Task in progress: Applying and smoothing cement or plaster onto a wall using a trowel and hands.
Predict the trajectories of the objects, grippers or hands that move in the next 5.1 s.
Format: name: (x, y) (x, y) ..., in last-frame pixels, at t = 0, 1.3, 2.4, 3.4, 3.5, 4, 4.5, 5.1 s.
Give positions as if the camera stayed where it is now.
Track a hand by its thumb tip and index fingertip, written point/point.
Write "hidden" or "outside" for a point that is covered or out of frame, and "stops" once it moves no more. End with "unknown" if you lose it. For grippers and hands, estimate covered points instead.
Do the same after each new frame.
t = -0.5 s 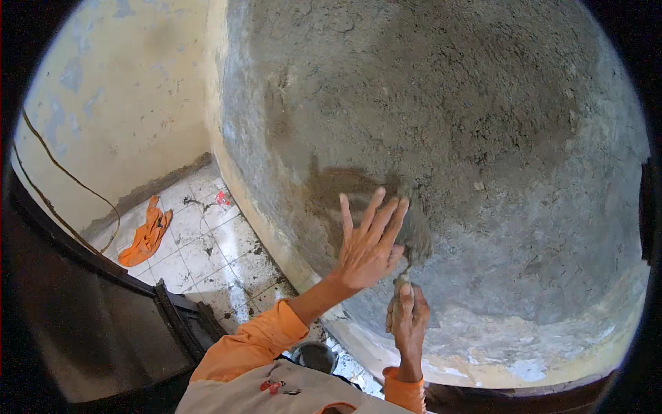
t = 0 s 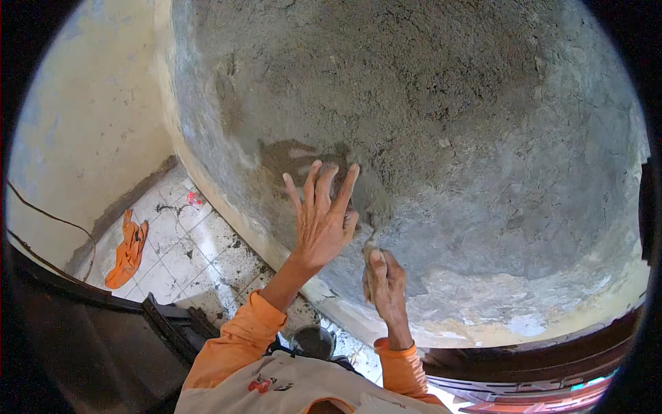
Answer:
metal trowel: (374, 219) (361, 306) (372, 312) hidden hidden (361, 320) (363, 334) (373, 341)
left hand: (350, 212)/(357, 170) (352, 34)/(325, 2) (342, 25)/(309, 8) unknown
right hand: (377, 251)/(364, 262) (361, 342)/(362, 337) (380, 348)/(375, 339) (361, 357)/(362, 354) (360, 359)/(360, 358) (356, 357)/(356, 357) (359, 360)/(354, 368) (367, 366)/(367, 365)

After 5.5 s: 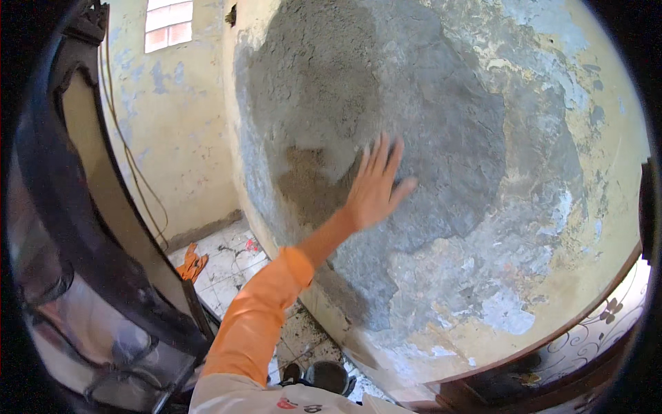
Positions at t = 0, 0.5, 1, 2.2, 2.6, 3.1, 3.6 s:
metal trowel: (387, 392) (392, 411) outside outside outside outside outside
dark cement bucket: (327, 378) (327, 378) (327, 378) (327, 378) (327, 378) (329, 379) (343, 390)
left hand: (411, 189)/(399, 147) (269, 397)/(269, 396) (273, 370)/(268, 373) (310, 364)/(307, 358) (300, 361)/(300, 351) (304, 358)/(299, 349) (326, 367)/(316, 370)
right hand: (390, 406)/(395, 399) (403, 400)/(403, 405) outside outside outside outside outside

